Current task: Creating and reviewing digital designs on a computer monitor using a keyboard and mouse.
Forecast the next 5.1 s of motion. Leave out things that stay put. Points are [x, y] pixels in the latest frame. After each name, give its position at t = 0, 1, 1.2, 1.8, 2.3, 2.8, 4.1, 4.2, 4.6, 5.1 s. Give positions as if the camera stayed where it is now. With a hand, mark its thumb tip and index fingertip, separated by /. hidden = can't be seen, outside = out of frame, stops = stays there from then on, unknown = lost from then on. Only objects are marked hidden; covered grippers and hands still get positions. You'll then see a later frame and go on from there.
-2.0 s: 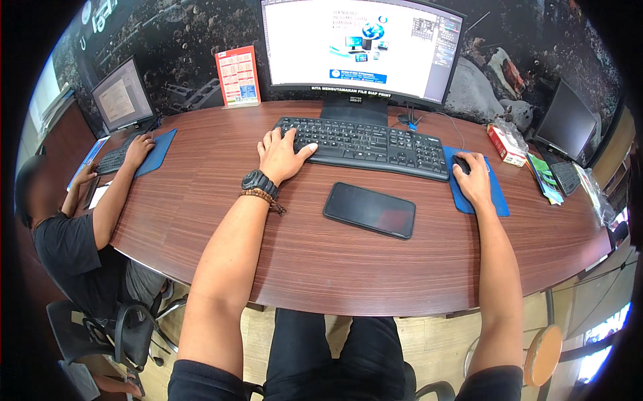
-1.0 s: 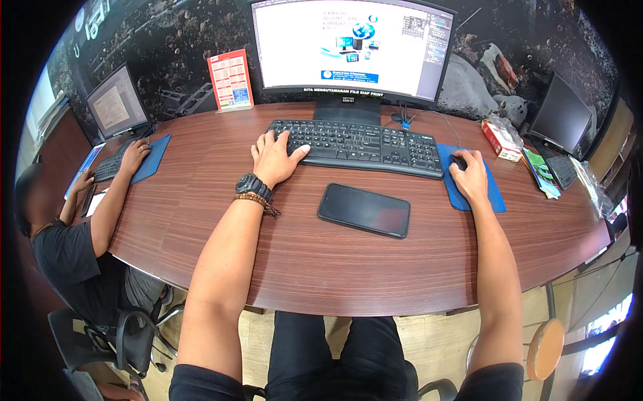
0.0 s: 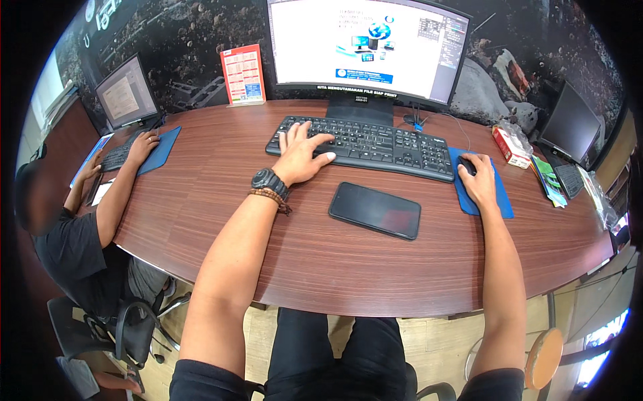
left hand: [333, 157]/[331, 139] [319, 146]/[298, 122] [319, 147]/[298, 123] unknown
right hand: [461, 167]/[464, 157] [462, 168]/[464, 157] [464, 170]/[467, 161] [464, 172]/[466, 162] [427, 174]/[421, 164] [426, 173]/[420, 159] [416, 148]/[416, 140] [448, 154]/[450, 143] [463, 164]/[469, 152] [462, 168]/[467, 154]

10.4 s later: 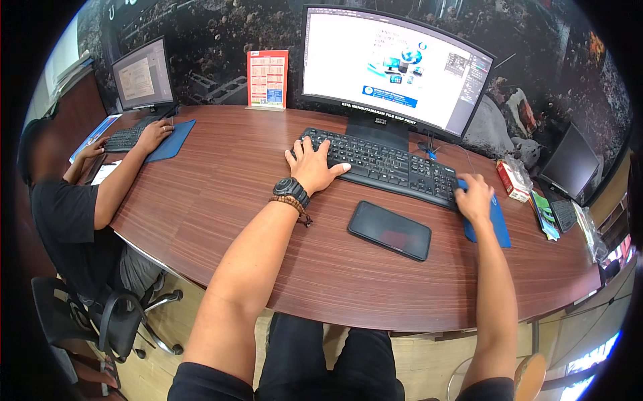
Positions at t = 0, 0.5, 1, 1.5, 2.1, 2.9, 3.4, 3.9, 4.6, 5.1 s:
left hand: [347, 168]/[327, 142] [346, 166]/[324, 141] [346, 166]/[323, 142] [344, 166]/[328, 148] [339, 160]/[323, 147] [332, 160]/[319, 144] unknown
right hand: [460, 190]/[459, 178] [469, 193]/[474, 184] [470, 193]/[475, 182] [469, 196]/[475, 185] [468, 198]/[472, 188] stops

